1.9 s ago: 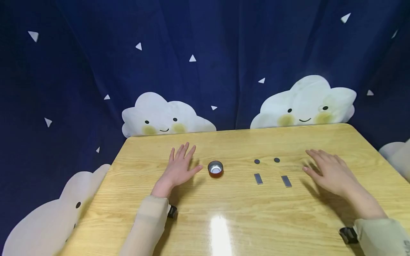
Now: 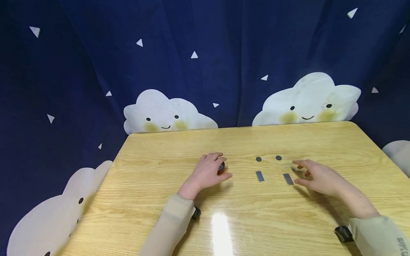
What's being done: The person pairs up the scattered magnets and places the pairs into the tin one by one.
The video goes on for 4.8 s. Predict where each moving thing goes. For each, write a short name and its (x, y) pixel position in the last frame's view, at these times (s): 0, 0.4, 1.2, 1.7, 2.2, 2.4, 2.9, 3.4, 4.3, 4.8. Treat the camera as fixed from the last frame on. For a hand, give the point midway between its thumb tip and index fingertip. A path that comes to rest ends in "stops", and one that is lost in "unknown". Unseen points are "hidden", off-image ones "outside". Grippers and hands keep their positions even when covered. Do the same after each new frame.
left hand: (230, 167) (236, 168) (246, 172) (251, 174) (256, 175) (259, 175) (260, 178) stops
right hand: (294, 171) (293, 172) (289, 176) (289, 178) stops

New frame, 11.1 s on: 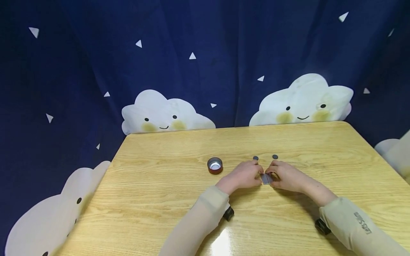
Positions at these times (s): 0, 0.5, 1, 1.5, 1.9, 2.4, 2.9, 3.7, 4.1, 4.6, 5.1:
left hand: (263, 177) (255, 169) (243, 163) (232, 160) (226, 160) (221, 161) (220, 164) (222, 165) stops

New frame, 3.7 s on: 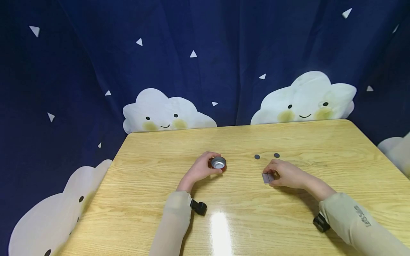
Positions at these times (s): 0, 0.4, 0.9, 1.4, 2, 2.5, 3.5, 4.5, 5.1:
gray rectangular magnet: (266, 178) (265, 179) (265, 179) (266, 180) (265, 179) (264, 181) (264, 182) (261, 177) (258, 173)
gray rectangular magnet: (271, 178) (270, 178) (271, 178) (271, 179) (270, 179) (270, 180) (270, 182) (268, 177) (263, 173)
right hand: (268, 179) (267, 179) (269, 179) (270, 180) (269, 180) (267, 181) (266, 183) (265, 177) (261, 174)

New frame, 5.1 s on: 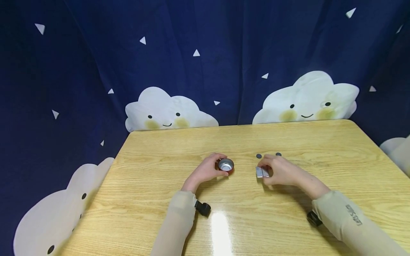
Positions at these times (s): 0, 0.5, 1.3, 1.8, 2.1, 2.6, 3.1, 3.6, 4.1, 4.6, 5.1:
gray rectangular magnet: (259, 172) (254, 169) (248, 165) (244, 165) (242, 164) (239, 164) (236, 165) (235, 166) stops
gray rectangular magnet: (265, 172) (260, 169) (254, 166) (250, 165) (247, 165) (245, 165) (241, 165) (240, 166) (239, 167) stops
right hand: (263, 173) (258, 170) (252, 167) (248, 166) (245, 166) (243, 165) (240, 165) (238, 166) (237, 167) (236, 168) (234, 168)

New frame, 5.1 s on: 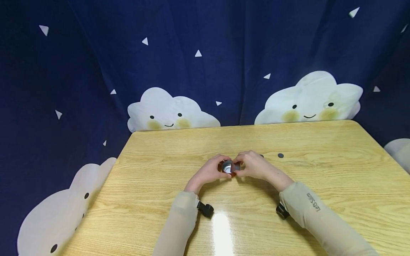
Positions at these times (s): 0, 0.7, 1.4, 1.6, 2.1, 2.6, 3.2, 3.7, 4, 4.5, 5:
right hand: (236, 169) (235, 169) (233, 170) (233, 171) (232, 171) (235, 169) (234, 170) (234, 168) (234, 168) (236, 167) (247, 162)

